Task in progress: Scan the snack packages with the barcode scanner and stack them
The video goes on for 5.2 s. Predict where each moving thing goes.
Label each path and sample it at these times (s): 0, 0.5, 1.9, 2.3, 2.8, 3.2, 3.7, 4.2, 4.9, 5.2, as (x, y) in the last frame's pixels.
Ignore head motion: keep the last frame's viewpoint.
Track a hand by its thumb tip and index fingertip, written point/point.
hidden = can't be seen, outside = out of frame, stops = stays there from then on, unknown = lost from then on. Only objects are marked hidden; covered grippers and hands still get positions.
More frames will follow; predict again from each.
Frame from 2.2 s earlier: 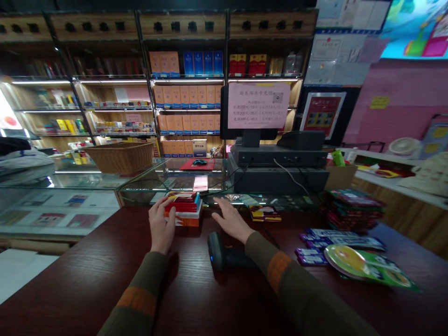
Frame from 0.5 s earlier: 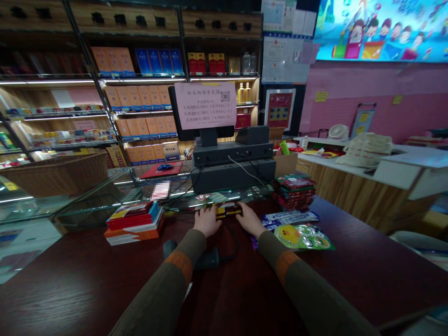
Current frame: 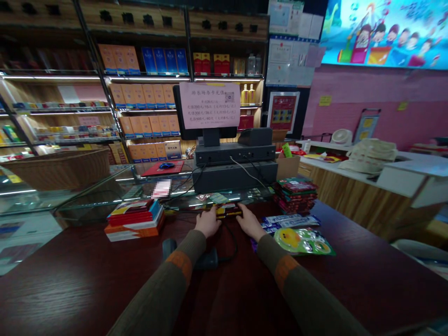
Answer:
black handheld barcode scanner: (198, 261) (198, 261) (198, 261) (198, 261) (198, 261) (194, 258) (188, 250) (187, 253) (188, 258) (187, 260)
brown and yellow snack package: (228, 211) (218, 205) (177, 217) (177, 218) (161, 221) (153, 228) (151, 227) (153, 226) (150, 226) (154, 226)
left hand: (219, 221)/(216, 208) (203, 212)/(206, 207) (160, 228)/(161, 206) (160, 229)/(160, 211) (145, 234)/(143, 215) (137, 241)/(137, 221) stops
right hand: (239, 216)/(236, 203) (232, 208)/(230, 201) (189, 209)/(190, 208) (190, 212)/(190, 205) (188, 232)/(186, 219) (190, 282)/(182, 248) (189, 265)/(179, 247) (188, 266)/(179, 250) (188, 277)/(178, 249) (180, 240)/(178, 229)

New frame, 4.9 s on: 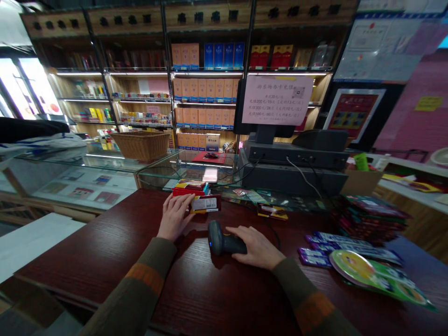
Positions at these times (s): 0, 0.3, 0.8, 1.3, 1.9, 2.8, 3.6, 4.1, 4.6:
brown and yellow snack package: (204, 203) (207, 205) (210, 205) (203, 194) (192, 182) (189, 183) (189, 184) (193, 182) (193, 182)
left hand: (192, 212)/(195, 194) (194, 211)/(196, 195) (196, 211)/(200, 196) (190, 203)/(191, 183) (181, 189)/(179, 173) (173, 193)/(177, 182) (173, 194)/(176, 183) (172, 194)/(175, 181) (198, 191)/(204, 181)
right hand: (234, 258)/(226, 231) (232, 223)/(229, 213) (227, 206)/(224, 198) (219, 199)/(216, 188) (210, 189)/(205, 177) (207, 199)/(201, 184) (206, 200)/(200, 184) (214, 202)/(207, 185) (235, 211)/(228, 193)

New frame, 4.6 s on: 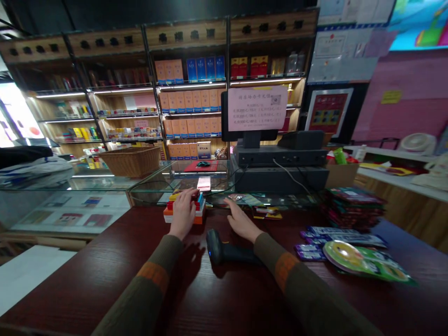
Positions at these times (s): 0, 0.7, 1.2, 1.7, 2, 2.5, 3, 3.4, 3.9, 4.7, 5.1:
brown and yellow snack package: (266, 212) (266, 212) (268, 210) (268, 212) (268, 212) (260, 205) (246, 208) (232, 209) (223, 210) (213, 216) (210, 217)
left hand: (192, 202)/(198, 191) (239, 208)/(245, 199) (255, 217)/(257, 208) (255, 220)/(255, 210) (253, 218)/(254, 207) (245, 207)/(248, 203) (228, 201)/(231, 197) (215, 212)/(219, 195) (211, 220)/(212, 199) (202, 225)/(203, 207) (199, 226)/(199, 209)
right hand: (231, 217)/(222, 201) (268, 219)/(260, 203) (282, 222)/(274, 208) (283, 224)/(278, 209) (281, 222)/(275, 207) (272, 209)/(270, 208) (257, 206)/(255, 205) (246, 203)/(243, 203) (236, 204)/(234, 203) (231, 216)/(229, 206) (229, 235)/(226, 229)

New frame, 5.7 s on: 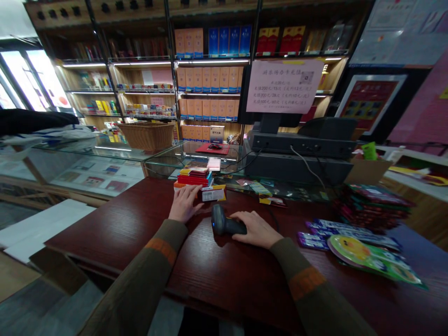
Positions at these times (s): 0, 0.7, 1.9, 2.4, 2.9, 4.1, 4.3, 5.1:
brown and yellow snack package: (212, 193) (212, 193) (213, 193) (216, 195) (217, 189) (197, 170) stops
left hand: (201, 201)/(202, 186) (199, 201)/(201, 185) (202, 200)/(202, 184) (204, 201)/(206, 185) (203, 195)/(203, 178) (186, 175)/(185, 162) (182, 177)/(183, 165) (179, 181)/(180, 169)
right hand: (234, 238)/(230, 221) (232, 233)/(229, 218) (234, 216)/(230, 207) (230, 199)/(228, 189) (229, 196)/(226, 187) (213, 177)/(212, 165) (209, 180)/(208, 167) (206, 183)/(204, 170)

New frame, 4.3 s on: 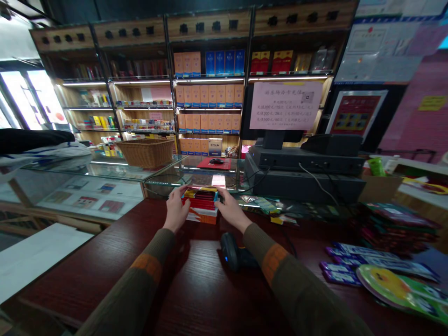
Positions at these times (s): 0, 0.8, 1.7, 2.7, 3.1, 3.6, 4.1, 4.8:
left hand: (187, 200)/(187, 187) (183, 204)/(184, 191) (182, 205)/(182, 190) (232, 205)/(238, 200) (258, 212)/(264, 208) (272, 225)/(273, 213) (274, 228)/(272, 213) (263, 219)/(267, 214)
right hand: (217, 203)/(215, 187) (214, 207)/(210, 191) (218, 208)/(213, 191) (264, 221)/(257, 203) (285, 225)/(280, 209) (299, 230)/(294, 216) (302, 233)/(298, 222) (298, 224)/(292, 216)

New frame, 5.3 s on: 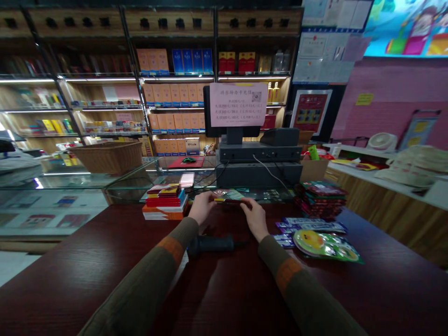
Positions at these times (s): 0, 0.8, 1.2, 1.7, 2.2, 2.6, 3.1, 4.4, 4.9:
brown and yellow snack package: (228, 200) (203, 203) (197, 206) (191, 208) (186, 213) (180, 213) (179, 211) (179, 210) (182, 212)
left hand: (214, 204)/(217, 200) (191, 209)/(193, 192) (185, 214)/(187, 196) (179, 218)/(178, 202) (176, 221)/(175, 206) (169, 222)/(168, 206) (167, 221)/(165, 206) (167, 220)/(165, 205) (171, 221)/(169, 205)
right hand: (243, 204)/(241, 201) (217, 199)/(217, 199) (210, 200)/(210, 199) (212, 208)/(211, 198) (203, 251)/(201, 231) (209, 255)/(204, 238) (209, 248)/(203, 232) (209, 252)/(203, 234) (207, 220)/(204, 211)

